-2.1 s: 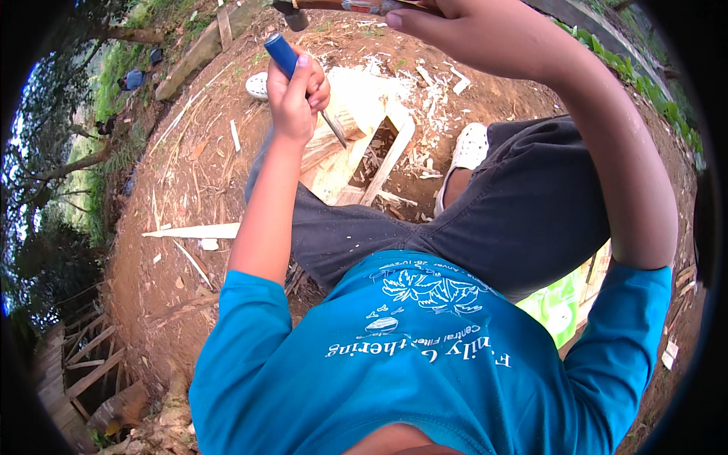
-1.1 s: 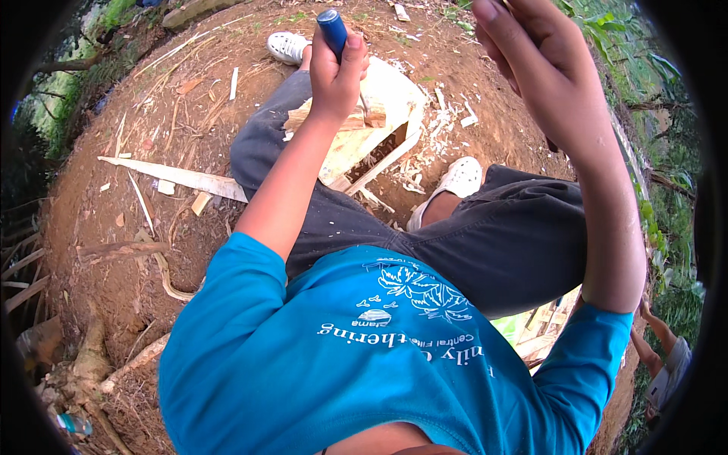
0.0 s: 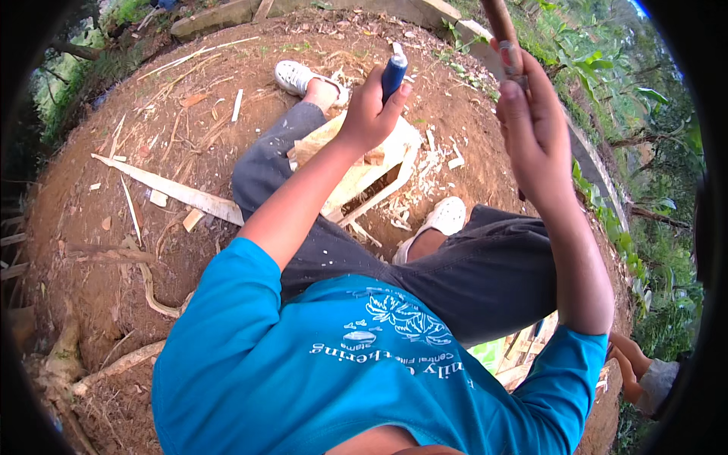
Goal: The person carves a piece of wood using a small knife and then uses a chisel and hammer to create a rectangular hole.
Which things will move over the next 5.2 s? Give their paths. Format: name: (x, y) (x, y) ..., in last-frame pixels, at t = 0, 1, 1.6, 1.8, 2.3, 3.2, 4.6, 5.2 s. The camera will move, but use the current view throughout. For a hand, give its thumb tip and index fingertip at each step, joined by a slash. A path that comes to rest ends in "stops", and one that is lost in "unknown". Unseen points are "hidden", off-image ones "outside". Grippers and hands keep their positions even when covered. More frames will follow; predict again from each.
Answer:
blue-handled chisel: (388, 93) (336, 85) (344, 92) (344, 92) (343, 91) (385, 89) (346, 83) (367, 83)
wooden-handled hammer: (511, 63) (475, 97) (464, 84) (459, 78) (466, 42) (461, 81) (454, 73) (432, 49)
left hand: (411, 88)/(397, 86) (336, 49)/(338, 67) (348, 62)/(348, 69) (350, 63)/(348, 69) (357, 73)/(350, 69) (406, 83)/(394, 83) (351, 55)/(346, 57) (386, 64)/(378, 58)
right hand: (477, 106)/(472, 78) (479, 113)/(472, 88) (465, 103)/(460, 78) (461, 96)/(452, 71) (422, 49)/(416, 21) (465, 96)/(461, 67) (462, 88)/(452, 64) (430, 33)/outside

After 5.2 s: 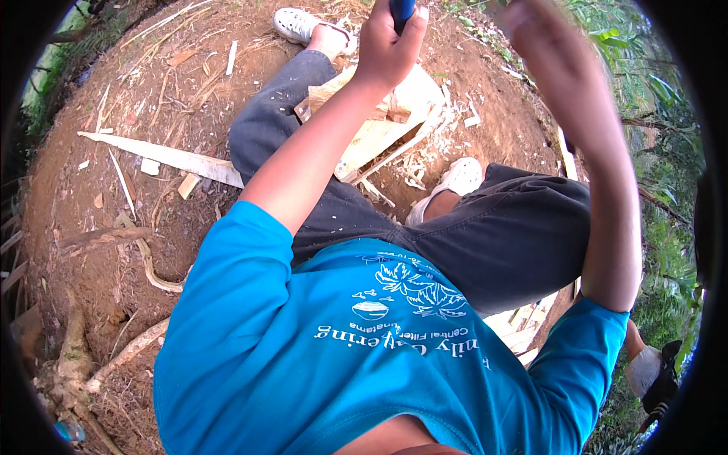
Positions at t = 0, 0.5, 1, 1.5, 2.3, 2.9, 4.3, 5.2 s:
blue-handled chisel: (398, 32) (408, 33) (412, 33) (451, 53) (385, 35) (386, 42) (387, 84) (393, 49)
wooden-handled hammer: (512, 14) (567, 24) (583, 32) (555, 42) hidden hidden (510, 74) (530, 93)
left hand: (424, 13)/(413, 6) (431, 17)/(421, 10) (432, 21)/(421, 12) (478, 54)/(463, 45) (405, 13)/(395, 13) (410, 24)/(400, 23) (412, 76)/(401, 84) (420, 12)/(406, 18)
right hand: outside (538, 21)/outside (542, 14)/outside (552, 43)/(536, 17) (570, 27)/(546, 3) (517, 19)/(501, 3) (534, 105)/(507, 74) (548, 124)/(529, 117)

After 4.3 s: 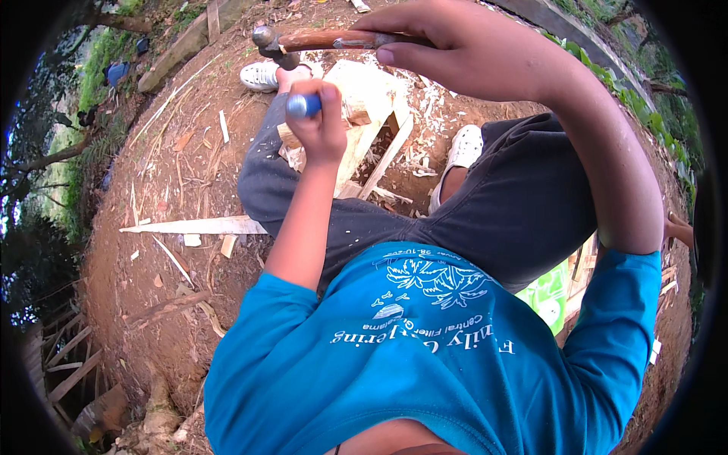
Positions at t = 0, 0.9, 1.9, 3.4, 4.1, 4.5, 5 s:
blue-handled chisel: (315, 106) (303, 75) (319, 69) (288, 75) (304, 68) stops
wooden-handled hammer: (364, 40) (382, 44) (338, 23) (354, 17) hidden hidden (345, 14)
left hand: (329, 88)/(330, 97) (303, 32)/(299, 43) (333, 43)/(328, 58) (301, 42)/(297, 65) (317, 37)/(313, 55) (318, 42)/(314, 57) (315, 43)/(312, 60)
right hand: (394, 51)/(374, 38) (414, 58)/(409, 63) (363, 9)/outside (366, 31)/(358, 9) outside outside (359, 26)/(357, 22)

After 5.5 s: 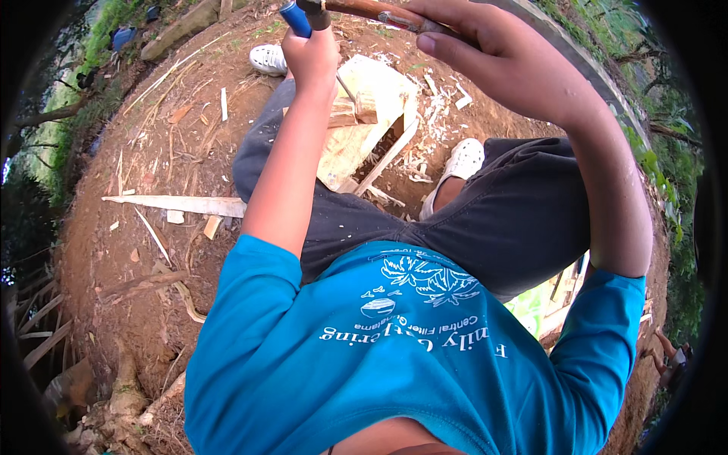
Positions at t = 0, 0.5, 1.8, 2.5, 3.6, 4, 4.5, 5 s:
blue-handled chisel: (318, 50) (313, 55) (338, 76) (368, 93) (400, 99) (410, 60) (413, 62) (433, 62)
wooden-handled hammer: (404, 20) (406, 31) (399, 15) (342, 67) (378, 80) (391, 33) (393, 33) (405, 19)
small notched wood block: (339, 114) (339, 114) (339, 114) (330, 105) (332, 100) (331, 98) (323, 90) (333, 102)
left hand: (320, 11)/(317, 27) (328, 24)/(322, 41) (366, 55)/(355, 68) (355, 110)/(339, 68) (346, 118)/(318, 90) (338, 116)/(317, 95) (332, 106)/(305, 86) (342, 120)/(329, 92)
right hand: (424, 37)/(419, 37) (430, 53)/(416, 41) (420, 33)/(399, 6) (363, 110)/(366, 76) (390, 108)/(406, 96) (402, 68)/(416, 56) (414, 75)/(431, 65) (422, 64)/(429, 47)

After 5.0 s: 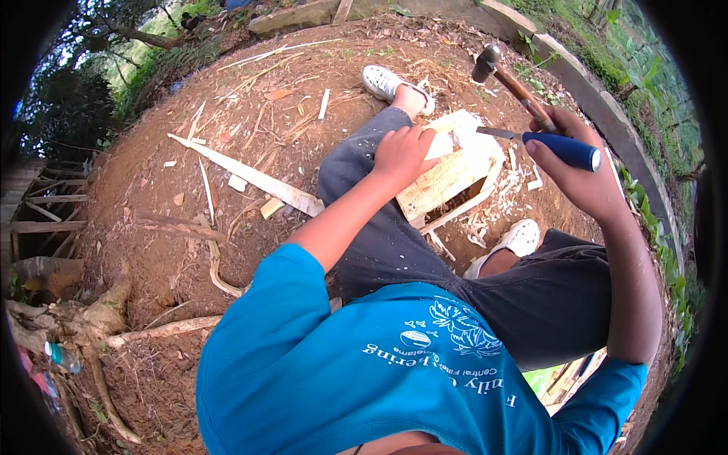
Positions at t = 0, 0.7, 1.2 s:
blue-handled chisel: (537, 142) (510, 158) (506, 165)
wooden-handled hammer: (528, 100) (493, 128) (486, 143)
small notched wood block: (439, 143) (443, 161) (439, 161)
left hand: (436, 162)/(434, 133) (447, 181)/(436, 145) (448, 181)/(436, 143)
right hand: (530, 142)/(536, 129) (500, 167)/(508, 145) (495, 179)/(500, 160)

